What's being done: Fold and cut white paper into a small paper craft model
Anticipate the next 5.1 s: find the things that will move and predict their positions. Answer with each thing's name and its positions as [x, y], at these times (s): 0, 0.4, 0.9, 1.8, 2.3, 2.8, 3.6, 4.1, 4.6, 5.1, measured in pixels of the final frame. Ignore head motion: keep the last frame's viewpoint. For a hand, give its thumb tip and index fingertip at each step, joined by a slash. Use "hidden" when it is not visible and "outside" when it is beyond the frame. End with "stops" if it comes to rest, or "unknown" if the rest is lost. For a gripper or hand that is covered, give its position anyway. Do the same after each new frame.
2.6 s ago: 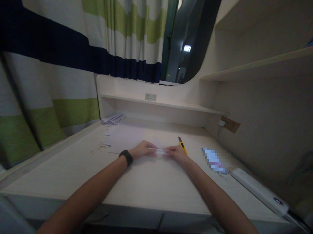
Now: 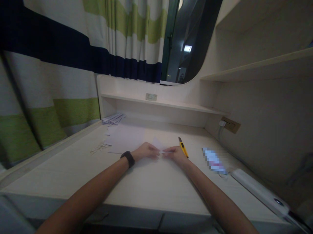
small folded white paper strip: [161, 152] [161, 152] [161, 152] [161, 151] [161, 151] [162, 152] [161, 152] [161, 151] [157, 150] [145, 135]
left hand: [160, 154]/[161, 154] [159, 154]/[160, 153] [161, 152]/[159, 154] [160, 150]/[159, 154] [159, 150]/[158, 155] [160, 153]/[160, 154] [158, 154]/[160, 156] [154, 153]/[156, 155] [149, 152]/[153, 154] [139, 141]/[142, 142]
right hand: [164, 154]/[163, 151] [163, 155]/[162, 151] [163, 152]/[162, 152] [163, 152]/[162, 152] [163, 152]/[163, 151] [164, 153]/[161, 152] [164, 155]/[163, 156] [165, 154]/[163, 155] [166, 152]/[163, 154] [154, 101]/[153, 99]

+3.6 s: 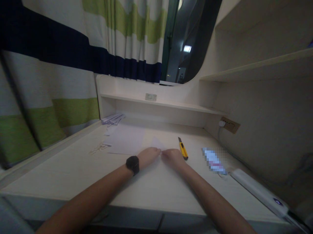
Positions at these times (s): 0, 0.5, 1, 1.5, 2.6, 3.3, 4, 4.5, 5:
small folded white paper strip: [161, 152] [161, 151] [157, 150] [145, 135] [141, 129] [146, 132] [158, 129] stops
roll of clear tape: [151, 97] [151, 97] [151, 97] [151, 97] [160, 126] [164, 131] stops
yellow utility knife: [183, 149] [183, 149] [183, 149] [183, 149] [183, 149] [183, 149] [181, 138] [174, 132] [174, 132]
left hand: [157, 154]/[159, 156] [153, 153]/[156, 155] [149, 152]/[153, 155] [139, 141]/[142, 143] [135, 136]/[139, 137] [148, 133]/[147, 132] [160, 132]/[158, 134] stops
right hand: [164, 155]/[163, 157] [165, 154]/[163, 155] [166, 152]/[163, 154] [153, 101]/[153, 99] [163, 129]/[163, 130] [173, 136]/[175, 135] [179, 139]/[182, 140] [172, 136]/[172, 134] [173, 137]/[171, 134]

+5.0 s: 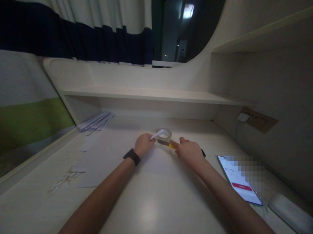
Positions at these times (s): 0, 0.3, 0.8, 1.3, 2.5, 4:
small folded white paper strip: [156, 135] [157, 134] [156, 135] [152, 133] [137, 144] [132, 169]
yellow utility knife: [178, 147] [176, 146] [176, 140] [165, 134] [180, 162] [205, 190]
left hand: [155, 139]/[153, 142] [155, 139]/[153, 141] [155, 139]/[153, 143] [154, 139]/[153, 141] [151, 154]/[154, 151] [147, 180]/[152, 174]
right hand: [177, 149]/[173, 143] [177, 148]/[171, 142] [173, 143]/[174, 135] [159, 138]/[162, 133] [173, 152]/[178, 149] [155, 178]/[156, 170]

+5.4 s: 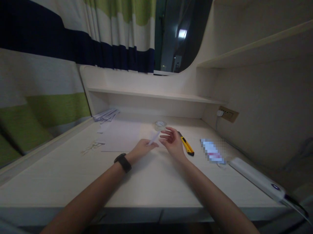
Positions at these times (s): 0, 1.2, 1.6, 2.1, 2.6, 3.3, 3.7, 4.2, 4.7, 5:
small folded white paper strip: [154, 139] [158, 144] [158, 144] [157, 144] [157, 145] [157, 153] [157, 157] [158, 160] stops
left hand: [158, 145]/[157, 148] [155, 143]/[154, 147] [155, 144]/[155, 147] [154, 145]/[153, 148] [154, 145]/[152, 150] [158, 153]/[155, 157] [159, 158]/[156, 162] [159, 159]/[156, 164] [160, 160]/[159, 162] [159, 160]/[158, 162]
right hand: [161, 140]/[166, 130] [162, 141]/[166, 136] [162, 141]/[165, 137] [161, 143]/[164, 138] [161, 143]/[163, 139] [160, 153]/[161, 154] [160, 159]/[162, 158] [160, 161]/[161, 160] stops

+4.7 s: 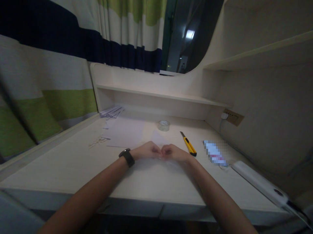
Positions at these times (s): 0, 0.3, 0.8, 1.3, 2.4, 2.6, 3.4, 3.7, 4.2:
small folded white paper strip: [162, 157] [162, 158] [162, 155] [161, 152] [159, 147] [160, 144] stops
left hand: [163, 157]/[162, 160] [162, 157]/[161, 159] [163, 157]/[162, 156] [160, 151]/[159, 154] [157, 146]/[156, 148] [154, 145]/[154, 146] [158, 143]/[159, 143] stops
right hand: [163, 160]/[165, 159] [163, 159]/[164, 158] [162, 158]/[163, 158] [161, 156]/[161, 155] [163, 148]/[160, 148] [165, 146]/[162, 145] [162, 142]/[161, 141] [162, 142]/[161, 142] [162, 145]/[161, 144]

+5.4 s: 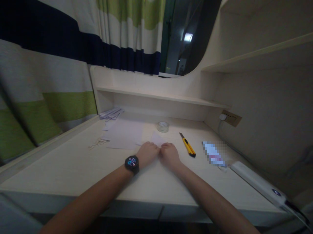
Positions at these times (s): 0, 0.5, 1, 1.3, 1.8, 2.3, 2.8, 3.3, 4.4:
left hand: [157, 152]/[157, 154] [156, 151]/[157, 153] [157, 148]/[157, 149] [159, 145]/[158, 150] [159, 145]/[158, 150] [159, 145]/[157, 149] [158, 145]/[157, 151] [156, 146]/[155, 150] [159, 154]/[161, 155]
right hand: [162, 154]/[160, 154] [160, 152]/[161, 152] [160, 148]/[160, 147] [161, 144]/[160, 148] [162, 144]/[162, 148] [162, 144]/[161, 149] [162, 144]/[161, 148] [161, 145]/[161, 148] [185, 142]/[192, 142]

